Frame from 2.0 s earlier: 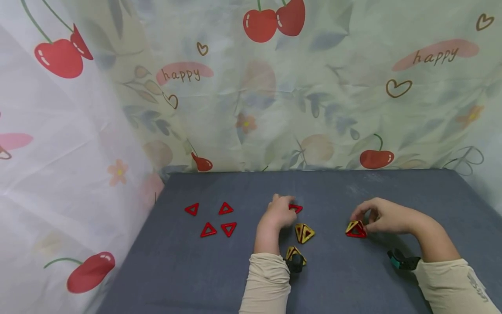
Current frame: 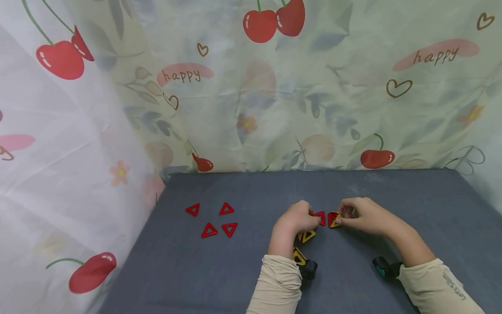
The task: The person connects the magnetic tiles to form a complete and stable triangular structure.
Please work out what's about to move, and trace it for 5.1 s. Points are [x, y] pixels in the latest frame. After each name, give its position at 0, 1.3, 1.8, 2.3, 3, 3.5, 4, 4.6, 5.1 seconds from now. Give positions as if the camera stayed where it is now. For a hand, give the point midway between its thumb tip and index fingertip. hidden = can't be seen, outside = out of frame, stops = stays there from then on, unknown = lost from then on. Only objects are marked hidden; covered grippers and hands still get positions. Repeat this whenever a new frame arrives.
red triangular magnetic tile: [319, 218] [328, 218] [331, 219] [334, 220] hidden hidden hidden hidden hidden
left hand: [315, 217] [329, 212] [331, 213] [332, 214] [314, 198] [233, 206] [208, 212] [209, 225] [211, 228]
right hand: [334, 217] [332, 217] [333, 218] [333, 218] [328, 216] [296, 206] [230, 205] [222, 216] [231, 224]

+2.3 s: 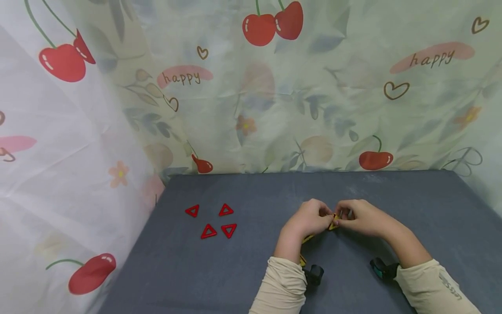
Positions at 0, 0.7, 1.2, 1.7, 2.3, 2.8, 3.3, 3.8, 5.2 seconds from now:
red triangular magnetic tile: [209, 232] [209, 232] [209, 232] [209, 232] [208, 230] [209, 231] [215, 234] [223, 234] [234, 229]
red triangular magnetic tile: [229, 230] [229, 230] [229, 230] [229, 230] [227, 230] [228, 229] [229, 230] [231, 230] [237, 222]
left hand: [330, 215] [313, 198] [232, 207] [208, 213] [208, 226] [210, 228] [217, 232] [222, 231] [228, 221]
right hand: [331, 219] [327, 217] [294, 206] [230, 206] [222, 217] [230, 225] [233, 227] [234, 228] [239, 217]

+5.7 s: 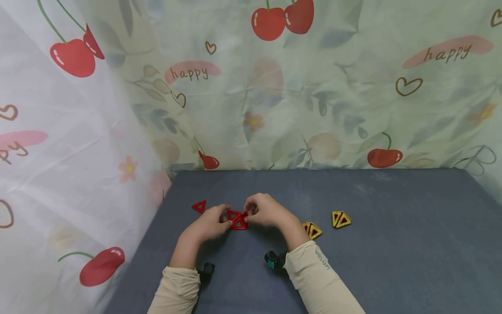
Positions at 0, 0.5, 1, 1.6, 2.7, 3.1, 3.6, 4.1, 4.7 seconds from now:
red triangular magnetic tile: [200, 207] [200, 207] [200, 207] [200, 207] [199, 206] [201, 207] [206, 209] [223, 216] [236, 221]
left hand: [233, 214] [232, 216] [233, 215] [238, 215] [205, 203] [208, 208] [212, 214] [225, 219] [234, 219]

